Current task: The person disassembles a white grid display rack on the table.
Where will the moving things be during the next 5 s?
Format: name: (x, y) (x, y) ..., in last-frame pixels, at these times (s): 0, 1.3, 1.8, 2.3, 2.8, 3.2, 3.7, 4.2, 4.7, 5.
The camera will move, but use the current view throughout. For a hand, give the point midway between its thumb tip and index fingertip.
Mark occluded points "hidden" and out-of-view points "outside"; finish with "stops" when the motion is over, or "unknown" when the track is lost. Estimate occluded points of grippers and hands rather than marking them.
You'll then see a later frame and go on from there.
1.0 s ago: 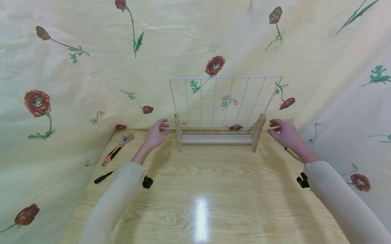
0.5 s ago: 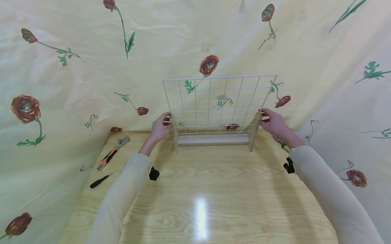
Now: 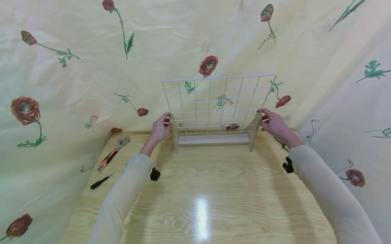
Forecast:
white wire grid panel: (216, 112) (216, 115) (215, 117) (215, 120) (214, 122) (215, 125) (214, 127) (212, 129) (210, 132) (209, 133)
wooden rack stand: (213, 141) (213, 144) (213, 146) (213, 149) (212, 151) (212, 154) (212, 156) (211, 158) (209, 160) (208, 161)
left hand: (178, 120) (177, 125) (176, 128) (175, 132) (175, 135) (173, 137) (172, 141) (171, 144) (168, 148) (166, 149)
right hand: (264, 117) (263, 119) (263, 121) (264, 122) (264, 124) (265, 127) (264, 129) (263, 130) (261, 131) (260, 132)

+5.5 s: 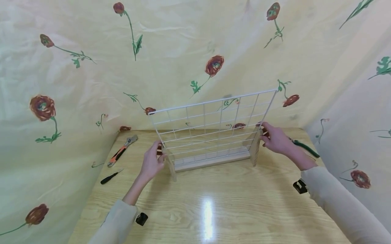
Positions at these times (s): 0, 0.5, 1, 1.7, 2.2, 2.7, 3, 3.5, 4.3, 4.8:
white wire grid panel: (213, 134) (210, 136) (207, 138) (204, 141) (201, 143) (198, 145) stops
wooden rack stand: (213, 161) (210, 162) (208, 165) (206, 166) (203, 169) (200, 170) stops
left hand: (171, 150) (169, 153) (166, 157) (162, 162) (158, 166) (155, 168) stops
right hand: (265, 132) (263, 135) (261, 136) (257, 138) (255, 140) (251, 140) (251, 140) (240, 147) (201, 145) (201, 142)

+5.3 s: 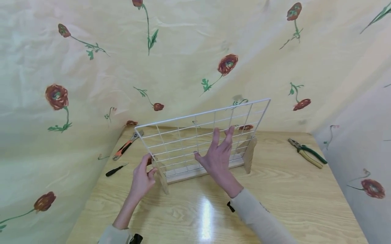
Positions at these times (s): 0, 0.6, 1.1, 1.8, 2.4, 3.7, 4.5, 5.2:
white wire grid panel: (206, 143) (207, 135) (207, 128) (210, 119) (210, 112) (262, 141) (277, 149) (275, 149)
right hand: (211, 139) (212, 131) (212, 125) (214, 116) (216, 112) (269, 137) (284, 149) (282, 151)

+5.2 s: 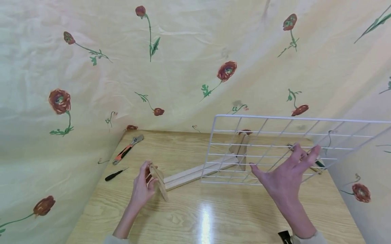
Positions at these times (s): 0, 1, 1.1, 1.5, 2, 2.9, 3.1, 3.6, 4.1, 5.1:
wooden rack stand: (202, 171) (197, 168) (197, 167) (195, 167) (192, 166) (188, 165) (188, 165) (186, 164) (184, 164) (181, 162)
left hand: (161, 171) (159, 175) (159, 175) (158, 177) (158, 180) (158, 181) (158, 182) (157, 183) (157, 185) (162, 188)
right hand: (280, 155) (276, 153) (276, 153) (275, 153) (273, 154) (273, 154) (273, 154) (272, 154) stops

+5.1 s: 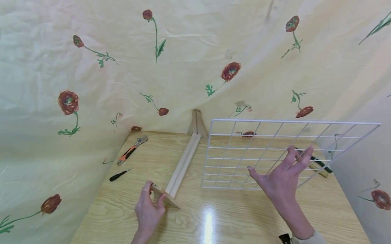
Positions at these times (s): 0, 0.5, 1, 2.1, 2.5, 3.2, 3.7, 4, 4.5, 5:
white wire grid panel: (271, 158) (271, 159) (272, 159) (263, 158) (258, 160) (252, 163) (248, 164) (247, 166) (244, 169) (242, 170)
left hand: (166, 188) (173, 189) (178, 190) stops
right hand: (276, 158) (277, 159) (278, 159) (268, 157) (265, 157) (259, 156) (254, 157) (252, 159) (250, 161) (248, 162)

